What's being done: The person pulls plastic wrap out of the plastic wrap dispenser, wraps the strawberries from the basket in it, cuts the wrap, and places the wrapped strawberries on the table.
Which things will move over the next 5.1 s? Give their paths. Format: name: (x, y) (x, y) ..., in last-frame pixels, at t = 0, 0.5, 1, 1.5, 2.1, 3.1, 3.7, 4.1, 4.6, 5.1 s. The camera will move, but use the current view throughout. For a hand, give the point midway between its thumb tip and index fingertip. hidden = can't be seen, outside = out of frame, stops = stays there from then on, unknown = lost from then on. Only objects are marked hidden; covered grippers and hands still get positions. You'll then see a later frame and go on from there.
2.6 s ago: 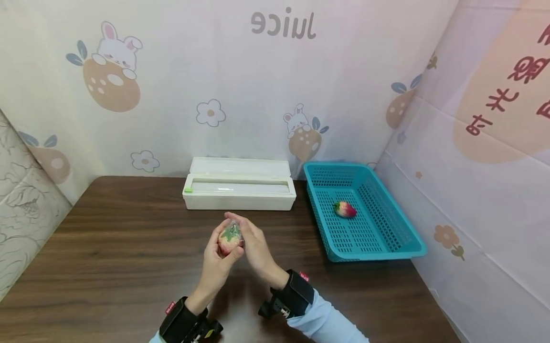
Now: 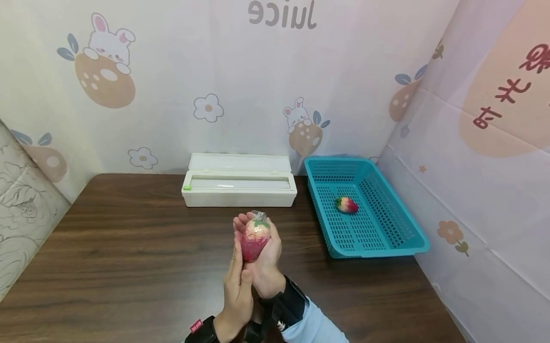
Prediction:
plastic-wrapped strawberry: (254, 238) (258, 242) (251, 246) (232, 240) (230, 243) (205, 226) (140, 204) (144, 205) stops
left hand: (251, 254) (243, 238) (249, 231) (232, 224) (230, 228) (212, 229) (147, 208) stops
right hand: (266, 216) (261, 218) (268, 218) (248, 231) (240, 240) (248, 235) (276, 237) (285, 239) (282, 241) (282, 243)

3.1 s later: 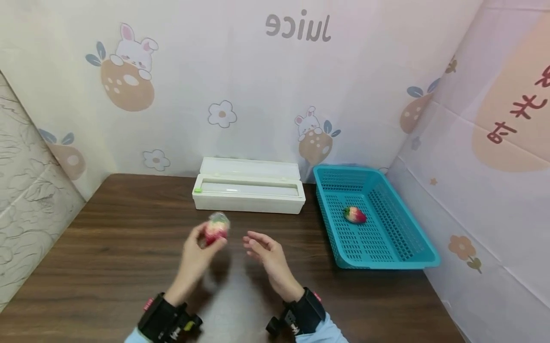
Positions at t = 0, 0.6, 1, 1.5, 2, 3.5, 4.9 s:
plastic-wrapped strawberry: (216, 229) (153, 204) (157, 205) (155, 207) (157, 207) hidden (154, 208)
left hand: (222, 232) (159, 209) (161, 208) (161, 212) (161, 210) (208, 188) (219, 194)
right hand: (257, 239) (284, 243) (293, 245) (289, 247) (289, 249) (301, 205) (295, 197)

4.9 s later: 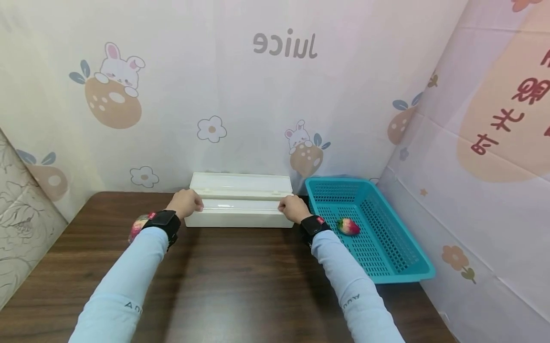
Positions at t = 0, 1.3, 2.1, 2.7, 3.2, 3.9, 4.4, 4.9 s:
clear plastic wrap sheet: (239, 205) (243, 203) (244, 199) (245, 190) (244, 184) (247, 177) (247, 183) (243, 233)
left hand: (209, 210) (213, 203) (210, 193) (207, 176) (205, 163) (203, 143) (192, 152) (180, 250)
right hand: (288, 210) (287, 204) (294, 195) (299, 181) (305, 169) (317, 153) (325, 162) (334, 245)

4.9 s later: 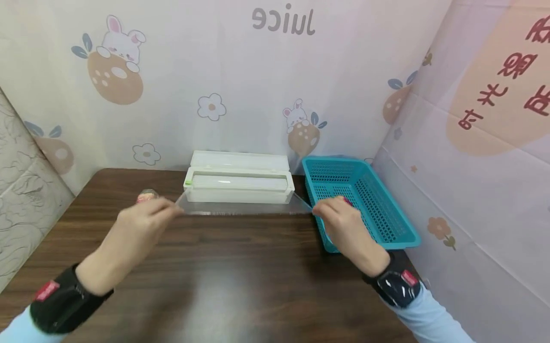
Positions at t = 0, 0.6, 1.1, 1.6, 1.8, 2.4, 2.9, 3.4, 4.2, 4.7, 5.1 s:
red and cream strawberry: (346, 201) (346, 201) (346, 201) (346, 201) (346, 201) (344, 203) (342, 204) (339, 203) (339, 182) (282, 224) (253, 241)
clear plastic wrap sheet: (242, 199) (240, 238) (239, 237) (239, 236) (239, 236) (240, 236) (242, 234) (241, 234) (239, 234) stops
left hand: (186, 212) (192, 286) (194, 288) (195, 287) (195, 288) (204, 288) (213, 284) (213, 287) (219, 284) (237, 255) (258, 245)
right hand: (326, 212) (307, 277) (299, 284) (299, 284) (297, 282) (329, 212) (353, 199) (348, 205) (345, 186) (290, 225) (260, 239)

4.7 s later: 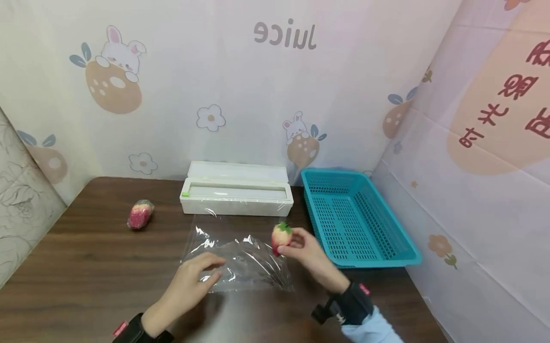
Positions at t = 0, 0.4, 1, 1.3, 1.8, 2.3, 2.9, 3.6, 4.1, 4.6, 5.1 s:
red and cream strawberry: (281, 238) (251, 256) (234, 256) (236, 266) (240, 268) (243, 263) stops
left hand: (235, 271) (257, 261) (243, 255) (242, 263) (245, 261) (244, 266) (243, 267) (240, 273) (237, 290) (238, 284) (239, 278)
right hand: (290, 240) (258, 254) (260, 256) (254, 266) stops

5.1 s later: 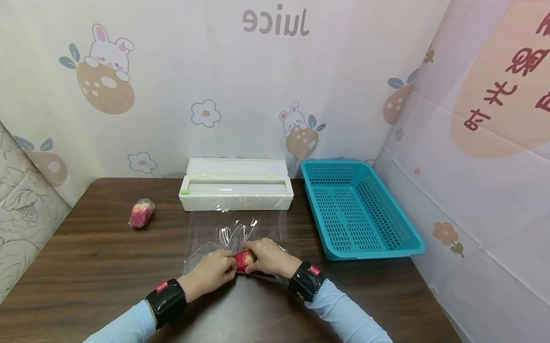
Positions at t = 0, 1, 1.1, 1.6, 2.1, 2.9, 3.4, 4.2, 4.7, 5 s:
left hand: (240, 274) (239, 269) (241, 271) (236, 263) (221, 268) (210, 259) (198, 252) (249, 261) (251, 253) (251, 250)
right hand: (251, 264) (248, 266) (247, 265) (247, 264) (246, 261) (247, 260) (247, 259) (254, 251) (250, 250) (257, 243)

